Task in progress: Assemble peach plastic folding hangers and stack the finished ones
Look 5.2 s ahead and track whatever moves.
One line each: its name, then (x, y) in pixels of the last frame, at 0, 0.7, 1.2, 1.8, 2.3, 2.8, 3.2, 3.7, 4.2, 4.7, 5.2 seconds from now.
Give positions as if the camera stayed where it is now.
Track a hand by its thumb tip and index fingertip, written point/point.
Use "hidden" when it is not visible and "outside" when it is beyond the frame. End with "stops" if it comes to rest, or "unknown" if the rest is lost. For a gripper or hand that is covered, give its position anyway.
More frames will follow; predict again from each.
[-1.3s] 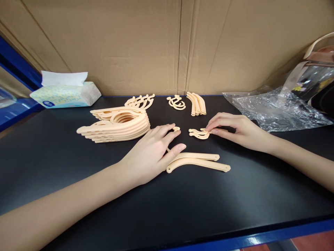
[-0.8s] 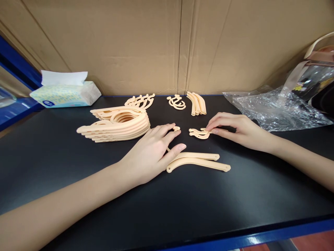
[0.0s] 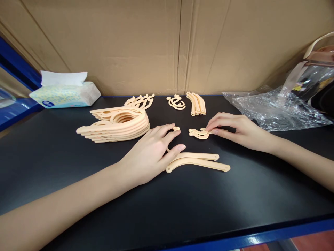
peach plastic hanger hook: (170, 137) (170, 137) (170, 137) (170, 137) (170, 137) (170, 137) (170, 137) (170, 137) (169, 135) (175, 135) (178, 139)
curved peach hanger arm: (197, 162) (197, 162) (197, 162) (197, 162) (197, 162) (197, 162) (197, 163) (201, 158) (200, 153) (200, 154) (201, 156)
curved peach hanger arm: (193, 155) (193, 155) (193, 155) (193, 155) (193, 155) (193, 155) (193, 155) (194, 152) (193, 149) (193, 149) (195, 151)
right hand: (212, 132)/(206, 133) (212, 132)/(206, 134) (213, 132)/(205, 133) (212, 132)/(206, 134) (212, 133)/(206, 133) (211, 154)/(196, 139) (208, 172)/(197, 154) (209, 158)/(206, 152) (209, 156)/(206, 148) (211, 152)/(205, 145) (212, 149)/(204, 144)

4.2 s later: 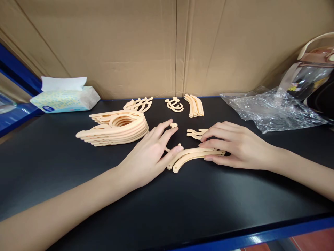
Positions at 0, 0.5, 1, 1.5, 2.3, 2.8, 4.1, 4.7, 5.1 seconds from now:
peach plastic hanger hook: (167, 137) (172, 138) (175, 142) (195, 156) (195, 170) (196, 179) (242, 137) (237, 129) (239, 129)
curved peach hanger arm: (198, 155) (198, 156) (199, 158) hidden hidden hidden (201, 158) (207, 167) (212, 169)
left hand: (182, 146)/(178, 129) (174, 142)/(188, 126) (178, 148)/(196, 127) (189, 180)/(214, 157) (189, 179)/(220, 162) (188, 171)/(212, 150) (190, 167)/(187, 163) (189, 168)/(181, 169) (188, 154)/(183, 154)
right hand: (207, 158)/(204, 149) (209, 154)/(203, 147) (209, 151)/(202, 146) (209, 158)/(197, 150) (214, 162)/(214, 169) (216, 159)/(207, 159) (213, 140)/(207, 140) (214, 137)/(206, 135) (215, 136)/(208, 136)

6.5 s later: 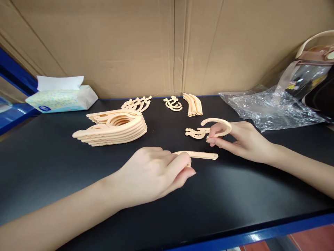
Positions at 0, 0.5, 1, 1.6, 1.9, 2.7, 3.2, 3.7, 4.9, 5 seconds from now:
peach plastic hanger hook: (227, 128) (225, 128) (226, 128) (226, 128) (227, 126) (223, 126) (225, 124) (225, 122) (219, 129) (219, 129)
curved peach hanger arm: (184, 165) (186, 175) (185, 170) (184, 167) (182, 165) (181, 165) (181, 167) (182, 164) (182, 167) (182, 167)
left hand: (191, 166)/(179, 171) (198, 189)/(178, 177) (196, 174)/(177, 174) (180, 168)/(175, 174) (181, 164)/(176, 171) (186, 167)/(175, 172) (188, 168)/(179, 171) (185, 165)/(182, 166) (186, 169)/(182, 170) (186, 168)/(181, 170)
right hand: (210, 141)/(211, 140) (209, 142)/(211, 141) (210, 142)/(210, 142) (210, 141)/(208, 141) (212, 138)/(206, 140) (208, 143)/(206, 147) (212, 137)/(203, 142) (214, 135)/(214, 136) (208, 142)/(207, 145) (207, 144)/(207, 147)

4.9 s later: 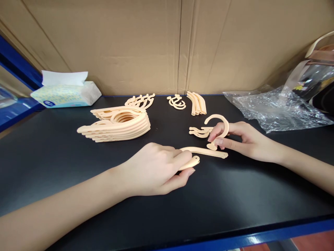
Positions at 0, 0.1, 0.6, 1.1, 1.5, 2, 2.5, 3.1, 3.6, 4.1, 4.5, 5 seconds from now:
right hand: (213, 141)/(212, 144) (212, 143)/(211, 146) (212, 144)/(210, 145) stops

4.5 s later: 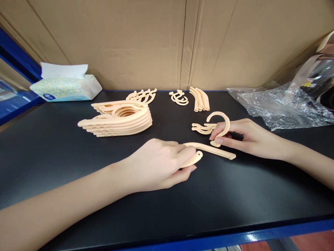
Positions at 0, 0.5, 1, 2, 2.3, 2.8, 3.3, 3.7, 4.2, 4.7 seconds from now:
peach plastic hanger hook: (226, 125) (226, 124) (226, 124) (246, 109) (243, 108) (227, 107) (252, 108) (255, 123) (245, 119) (231, 120)
curved peach hanger arm: (187, 161) (187, 161) (187, 161) (187, 161) (187, 161) (188, 161) (171, 148) (166, 146) (162, 145) (169, 147)
left hand: (191, 165)/(184, 165) (191, 165)/(184, 164) (191, 164)/(184, 164) (190, 165)/(183, 166) (191, 166)/(184, 165) (196, 165)/(186, 164) (192, 156)/(190, 159) (199, 156)/(194, 149) (198, 155)/(182, 155) (198, 151)/(205, 142)
right hand: (215, 143)/(211, 144) (215, 143)/(211, 144) (215, 143)/(212, 144) (224, 126)/(220, 128) (231, 114)/(223, 122) (233, 121)/(236, 135) (232, 118)/(227, 121) (239, 112)/(228, 117) (231, 121)/(224, 113) (223, 136)/(217, 133)

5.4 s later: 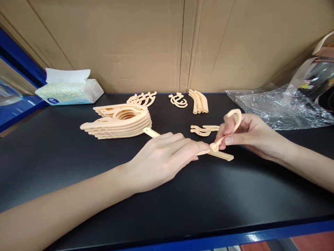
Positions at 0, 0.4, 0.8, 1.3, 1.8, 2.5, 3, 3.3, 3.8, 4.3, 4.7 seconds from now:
peach plastic hanger hook: (236, 124) (237, 135) (237, 130) (239, 131) (239, 131) (238, 131) (239, 134) (240, 137) (229, 129) stops
curved peach hanger arm: (177, 146) (176, 146) (177, 146) (178, 146) (178, 153) (178, 154) (177, 154) stops
left hand: (197, 155)/(206, 150) (196, 156)/(197, 156) (190, 155)/(203, 149) (194, 153)/(209, 140) (197, 158)/(210, 142) (192, 158)/(212, 142) (196, 158)/(214, 147) (196, 159)/(207, 152) (196, 161)/(209, 153) stops
right hand: (221, 143)/(231, 139) (218, 154)/(213, 144) (219, 147)/(216, 141) (219, 149)/(218, 145) (218, 148)/(218, 144) (219, 148)/(220, 145) (218, 151)/(222, 152) (218, 156)/(219, 154) (216, 146)/(213, 145) (215, 146)/(216, 150) (214, 148)/(217, 151)

